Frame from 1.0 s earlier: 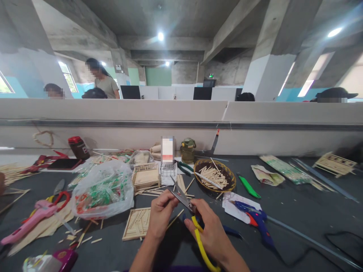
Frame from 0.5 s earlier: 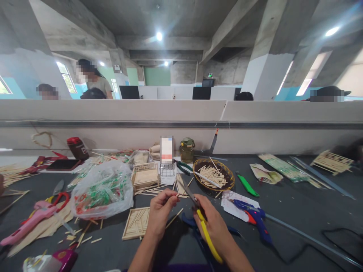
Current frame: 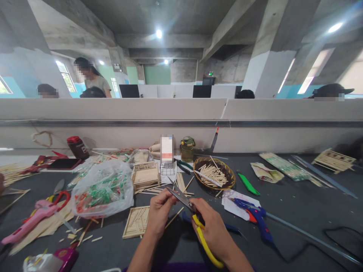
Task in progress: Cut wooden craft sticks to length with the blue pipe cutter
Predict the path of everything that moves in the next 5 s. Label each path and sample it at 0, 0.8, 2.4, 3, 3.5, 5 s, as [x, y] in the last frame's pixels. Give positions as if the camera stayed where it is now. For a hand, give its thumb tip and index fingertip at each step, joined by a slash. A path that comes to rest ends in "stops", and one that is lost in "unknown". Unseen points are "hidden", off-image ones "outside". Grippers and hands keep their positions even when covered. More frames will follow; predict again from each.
yellow and red handled scissors: [194, 215] [194, 213] [216, 184] [219, 176] stops
short wooden stick: [174, 196] [173, 195] [167, 194] [175, 207] [170, 206] [176, 197]
short wooden stick: [175, 217] [175, 217] [175, 217] [175, 217] [162, 213] [176, 198]
left hand: [177, 197]/[178, 201] [177, 195]/[179, 199] [171, 194]/[171, 199] [172, 213]/[173, 215] [175, 193]/[177, 189] [179, 198]/[181, 198]
right hand: [197, 220]/[187, 206] [200, 224]/[188, 205] [217, 179]/[216, 180] [189, 195]/[187, 197] [178, 196]/[176, 193] [178, 205]/[175, 211]

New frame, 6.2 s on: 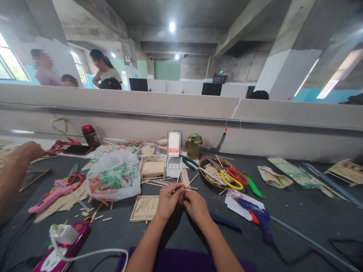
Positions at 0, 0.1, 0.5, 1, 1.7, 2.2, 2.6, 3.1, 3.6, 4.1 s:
short wooden stick: [180, 190] [181, 192] [178, 193] [185, 190] [188, 189] [187, 190] [187, 189] [187, 193] [187, 208] [189, 209]
short wooden stick: [183, 190] [182, 192] [180, 196] [187, 190] [191, 189] [189, 189] [189, 189] [189, 193] [189, 207] [191, 208]
left hand: [183, 189]/[186, 189] [182, 187]/[184, 187] [174, 181]/[174, 180] [183, 189]/[185, 188] [187, 192]/[191, 192] [188, 193]/[192, 192] [188, 195]/[192, 193] [188, 197]/[191, 199] [193, 203]/[192, 203] [194, 207]/[193, 207]
right hand: [184, 201]/[180, 203] [184, 200]/[180, 203] [185, 195]/[181, 198] [186, 201]/[182, 205] [188, 201]/[183, 205] [188, 189]/[185, 188] [188, 188]/[186, 191] [188, 185]/[187, 188] [187, 185]/[187, 189] [189, 188]/[190, 191]

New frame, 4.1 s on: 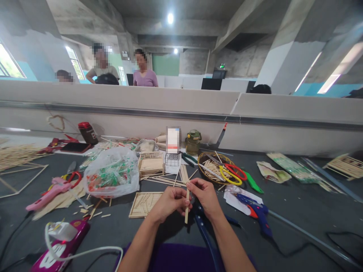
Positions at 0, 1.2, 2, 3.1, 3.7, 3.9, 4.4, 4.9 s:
blue pipe cutter: [197, 212] [197, 212] [200, 211] [200, 200] [198, 202] [198, 201] [199, 199] [201, 197]
short wooden stick: [187, 206] [184, 204] [178, 183] [186, 197] [187, 197] [187, 197] [189, 194] [190, 191]
short wooden stick: [188, 206] [185, 204] [179, 183] [187, 197] [191, 197] [191, 196] [192, 194] [194, 191]
left hand: [192, 203]/[191, 203] [189, 193]/[192, 198] [181, 181]/[182, 188] [186, 195]/[185, 204] [187, 200]/[181, 209] [187, 199]/[181, 210] [190, 197]/[186, 206] [191, 193]/[189, 202]
right hand: [187, 184]/[188, 187] [189, 186]/[190, 190] [204, 218]/[204, 197] [210, 212]/[203, 194] [207, 215]/[200, 194] [206, 217]/[199, 193] stops

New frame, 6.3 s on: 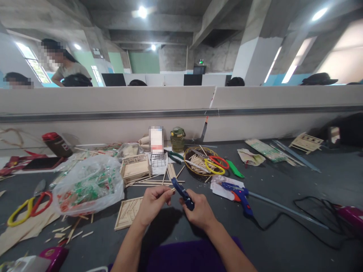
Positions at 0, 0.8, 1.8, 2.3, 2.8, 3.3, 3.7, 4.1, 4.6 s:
blue pipe cutter: [185, 196] [188, 193] [179, 215] stops
short wooden stick: [172, 191] [161, 190] [156, 199] [162, 192] [168, 186] [172, 185] stops
short wooden stick: [173, 191] [168, 185] [167, 186] [177, 189] [179, 187] [174, 182] stops
left hand: [174, 191]/[173, 201] [165, 185]/[168, 189] [162, 184]/[164, 180] [160, 195]/[158, 195] [163, 187]/[164, 190] [174, 192]/[179, 191] stops
right hand: [183, 202]/[184, 204] [189, 202]/[188, 187] [173, 183]/[170, 185] [175, 184]/[173, 186] [177, 183]/[175, 183] [173, 188]/[169, 187] [174, 187]/[172, 188] [173, 187]/[171, 189] [172, 189]/[171, 192]

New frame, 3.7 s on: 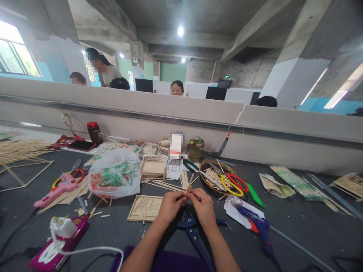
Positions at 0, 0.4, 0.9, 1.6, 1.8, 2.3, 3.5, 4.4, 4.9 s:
short wooden stick: [188, 190] [187, 190] [186, 190] [156, 181] [151, 178] stops
short wooden stick: [189, 187] [189, 188] [188, 189] [158, 182] [153, 179] stops
bunch of long wooden sticks: [165, 184] [165, 184] [165, 184] [165, 184] [165, 184] [157, 182] [159, 182] [161, 182] [162, 186]
left hand: [187, 199]/[191, 198] [187, 200]/[191, 198] [187, 201]/[190, 200] [155, 175]/[155, 176] [150, 173]/[150, 174] [150, 173]/[150, 173] [155, 173]/[154, 173] [155, 172]/[153, 171] [156, 174]/[154, 175]
right hand: [188, 194]/[186, 194] [188, 193]/[185, 195] [187, 194]/[184, 197] [191, 190]/[188, 190] [178, 189]/[177, 185] [173, 187]/[171, 185] [168, 182]/[166, 182] [164, 180]/[163, 180] [168, 192]/[170, 188]

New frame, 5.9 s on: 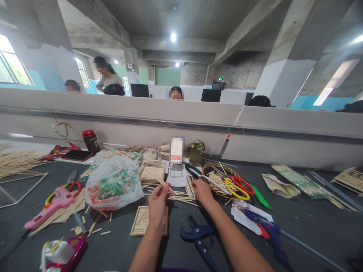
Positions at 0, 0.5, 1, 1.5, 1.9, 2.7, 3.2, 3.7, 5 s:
blue pipe cutter: [196, 233] [196, 233] [196, 233] [195, 234] [228, 221] stops
short wooden stick: [165, 185] [166, 187] [168, 187] [173, 189] [179, 193] [190, 195] [190, 195] [190, 195] [187, 217]
short wooden stick: [166, 187] [167, 188] [169, 189] [174, 191] [180, 193] [191, 195] [191, 194] [191, 195] [189, 217]
bunch of long wooden sticks: [180, 196] [179, 196] [182, 194] [169, 193] stops
left hand: [169, 185]/[170, 185] [170, 184]/[169, 183] [171, 185]/[171, 184] [178, 189]/[178, 189] [185, 194]/[185, 195] [194, 209]/[194, 214] [193, 207]/[196, 206] [192, 207]/[193, 206] [192, 204]/[195, 215]
right hand: [196, 186]/[192, 187] [191, 203]/[190, 200] [194, 196]/[193, 198] [192, 246]/[187, 216] [195, 203]/[192, 195] [189, 203]/[185, 203] [190, 200]/[189, 206] [190, 199]/[190, 201] [194, 205]/[194, 207]

